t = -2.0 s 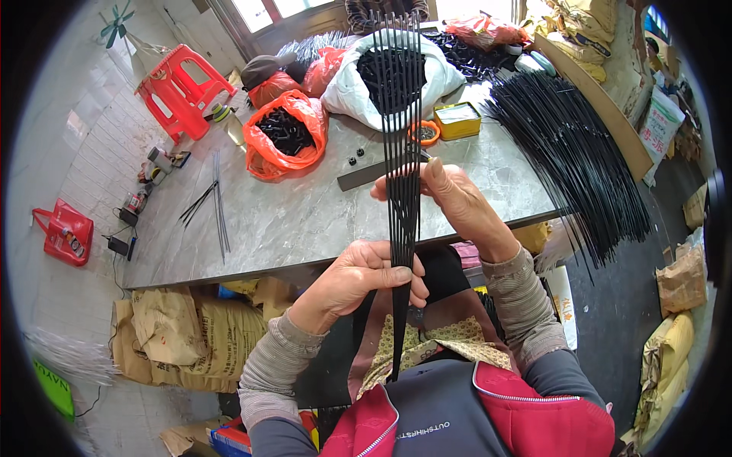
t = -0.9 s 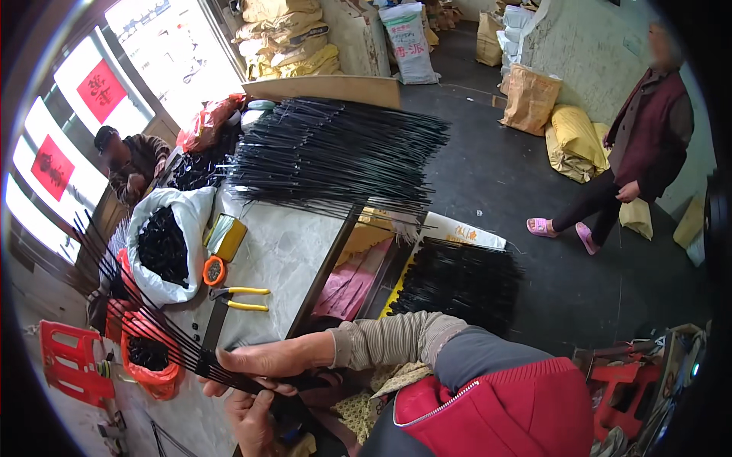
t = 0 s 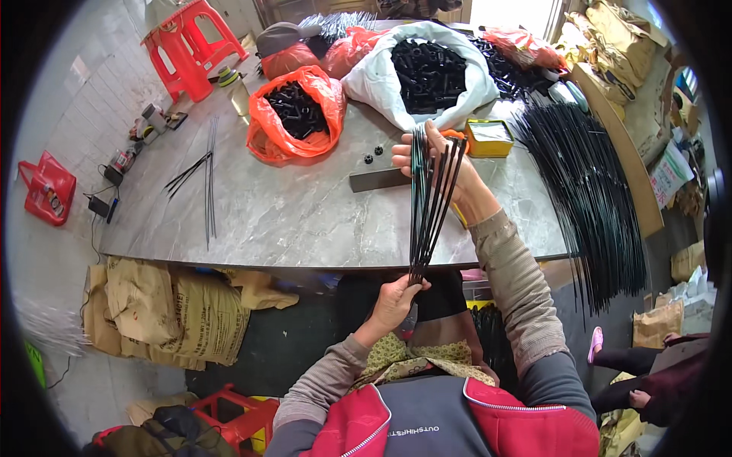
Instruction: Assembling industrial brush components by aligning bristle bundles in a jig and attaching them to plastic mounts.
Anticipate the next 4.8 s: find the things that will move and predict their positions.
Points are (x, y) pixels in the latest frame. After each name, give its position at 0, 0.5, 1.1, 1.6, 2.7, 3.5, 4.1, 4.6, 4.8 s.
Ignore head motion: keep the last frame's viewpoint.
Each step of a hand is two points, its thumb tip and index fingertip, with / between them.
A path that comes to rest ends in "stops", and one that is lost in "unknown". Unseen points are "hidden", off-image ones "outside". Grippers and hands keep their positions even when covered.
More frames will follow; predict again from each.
bundle of black ribs: (426, 223) (414, 230) (374, 226) (383, 234) (362, 239) (382, 234) (383, 236) (400, 234) (400, 234)
left hand: (419, 286)/(425, 282) (422, 287)/(426, 290) (400, 285)/(406, 284) (399, 284)/(404, 283) (389, 280)/(392, 276) (401, 278)/(404, 270) (396, 292)/(393, 281) (396, 218)/(396, 188) (400, 209)/(413, 190)
right hand: (432, 121)/(404, 139) (439, 164)/(437, 157) (397, 181)/(400, 180) (400, 212)/(394, 205) (374, 278)/(387, 261) (383, 276)/(394, 259) (380, 273)/(395, 259) (385, 271)/(391, 261) (385, 274)/(390, 263)

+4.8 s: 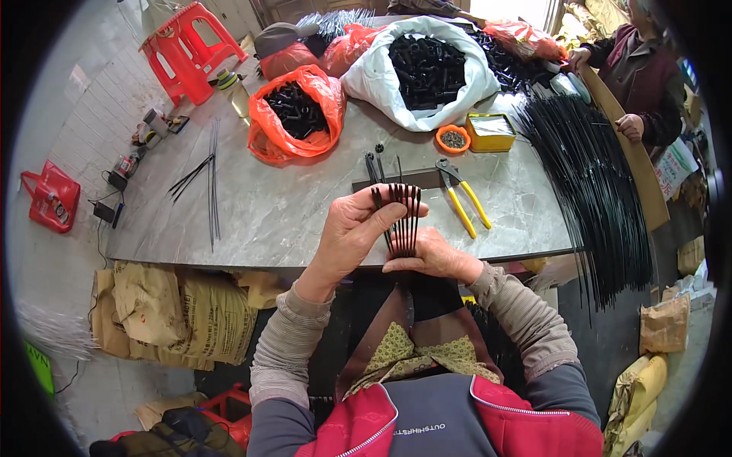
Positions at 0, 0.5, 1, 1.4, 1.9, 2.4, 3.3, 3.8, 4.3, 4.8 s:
bundle of black ribs: (401, 232) (401, 231) (399, 240) (397, 239) (419, 236) (401, 249) (427, 227) (404, 240) (400, 242) (411, 228)
left hand: (400, 208)/(413, 188) (404, 206)/(419, 193) (408, 230)/(420, 223) (396, 223)/(405, 219) (385, 222)/(387, 219) (382, 228)/(387, 226) (389, 227)/(385, 227) (386, 227)/(387, 226) (390, 226)/(399, 222) (386, 220)/(395, 217)
right hand: (388, 272)/(393, 260) (388, 271)/(395, 257) (387, 274)/(393, 256) (411, 275)/(404, 253) (393, 205)/(407, 206) (382, 221)/(394, 208) (399, 163)/(411, 140) (378, 221)/(387, 207) (379, 229)/(388, 222) (450, 198)/(459, 175)

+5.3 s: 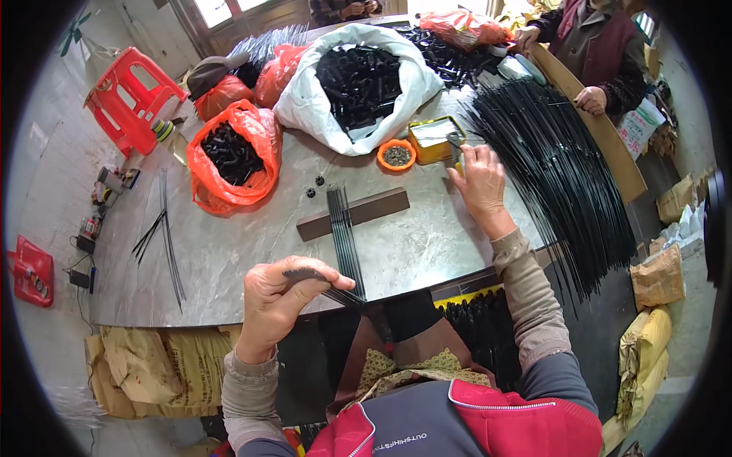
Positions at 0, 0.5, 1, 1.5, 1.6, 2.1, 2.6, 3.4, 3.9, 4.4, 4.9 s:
bundle of black ribs: (352, 283) (347, 284) (345, 292) (353, 294) (339, 304) (359, 293) (356, 289) (353, 286) (349, 288) (351, 294) (352, 294)
thin silver wire: hidden hidden hidden hidden hidden hidden hidden hidden hidden (402, 158) (373, 261)
left hand: (326, 279)/(331, 277) (328, 279)/(338, 274) (331, 273)/(339, 265) (345, 273)/(355, 267) (344, 273)/(354, 266) (357, 278)/(367, 270) (347, 281)/(355, 276) (347, 286)/(357, 283) (345, 280)/(354, 273) (347, 275)/(354, 263) (347, 271)/(354, 263)
right hand: (454, 166)/(462, 145) (344, 247)/(343, 237) (345, 261)/(343, 250) (374, 273)/(360, 260) (379, 300)/(362, 272) (370, 313)/(362, 279) (360, 313)/(346, 273) (434, 128)/(438, 127) (436, 128)/(439, 126) (419, 155)/(423, 151) (400, 268)/(394, 259)

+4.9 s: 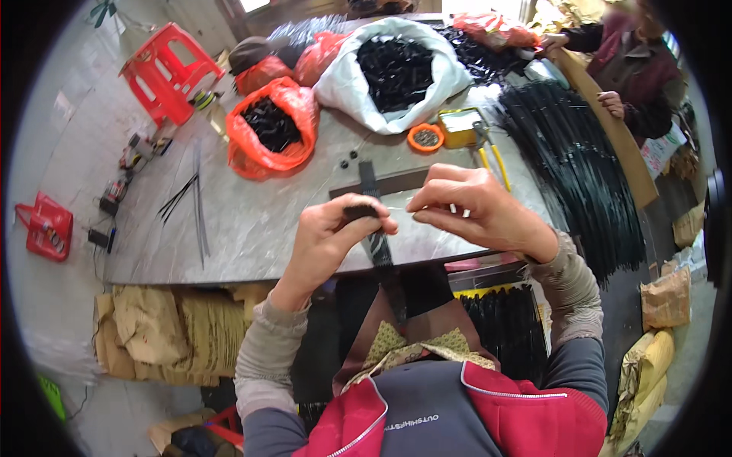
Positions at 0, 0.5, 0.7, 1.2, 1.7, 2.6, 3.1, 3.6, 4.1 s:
right hand: (424, 217)/(419, 208) (418, 224)/(413, 214) (415, 223)/(410, 212) (413, 222)/(408, 213) (405, 221)/(402, 212) (405, 212)/(383, 199) (404, 209)/(384, 196) (406, 204)/(386, 195) (398, 212)/(382, 201)

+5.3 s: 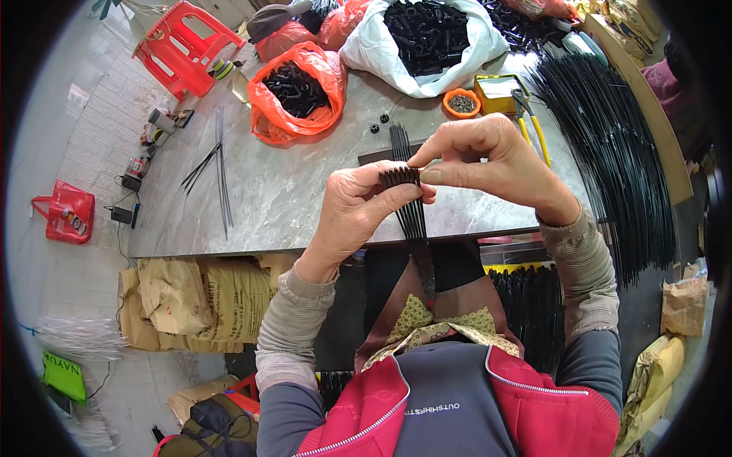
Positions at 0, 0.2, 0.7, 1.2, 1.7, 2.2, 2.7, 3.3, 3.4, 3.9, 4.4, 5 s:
bundle of black ribs: (412, 219) (411, 220) (411, 220) (407, 218) (406, 220) (408, 220) (411, 223) (417, 229) (413, 227) (411, 209) (407, 198) (408, 194)
thin silver wire: (421, 169) (418, 171) (412, 171) (404, 172) (400, 172) (396, 173) (386, 185) (373, 200) (370, 196) (430, 231) (410, 250) (410, 255)
left hand: (415, 189)/(423, 177) (414, 189)/(423, 179) (414, 192)/(424, 180) (414, 191)/(425, 180) (414, 193)/(425, 182) (417, 196)/(427, 189) (425, 202)/(433, 193) (433, 245)/(438, 239) (431, 246)/(434, 238) (430, 252)/(431, 238) (428, 250)/(425, 242) (428, 251)/(425, 243)
right hand: (426, 180)/(415, 168) (426, 180)/(416, 166) (421, 184)/(406, 167) (417, 181)/(406, 170) (415, 182)/(404, 169) (409, 183)/(403, 171) (383, 204)/(397, 176) (385, 212)/(412, 189) (382, 208)/(410, 187) (398, 158)/(398, 152) (405, 184)/(399, 167) (423, 159)/(419, 143)

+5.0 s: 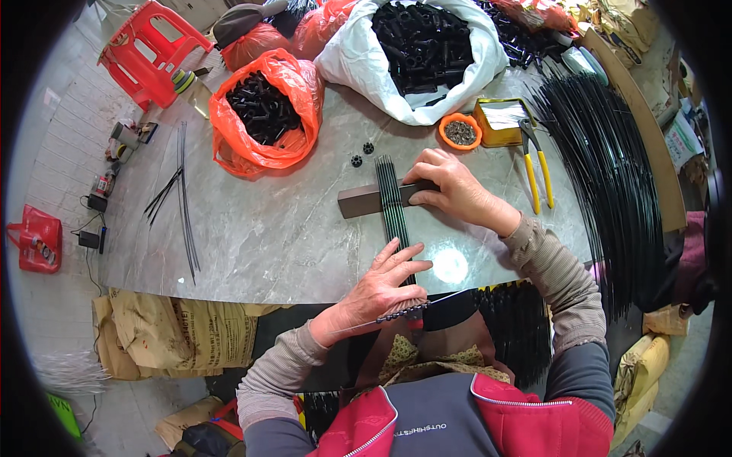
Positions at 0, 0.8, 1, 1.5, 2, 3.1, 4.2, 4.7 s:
thin silver wire: (401, 312) (376, 305) (378, 303) (377, 303) (384, 298) (400, 309) hidden hidden
thin silver wire: hidden hidden hidden (492, 101) (495, 101) (406, 160) stops
right hand: (416, 200)/(412, 181) (487, 119)/(493, 119) (506, 112)/(508, 112) (508, 113)/(509, 111) (506, 105)/(510, 104) (427, 157)/(423, 156) stops

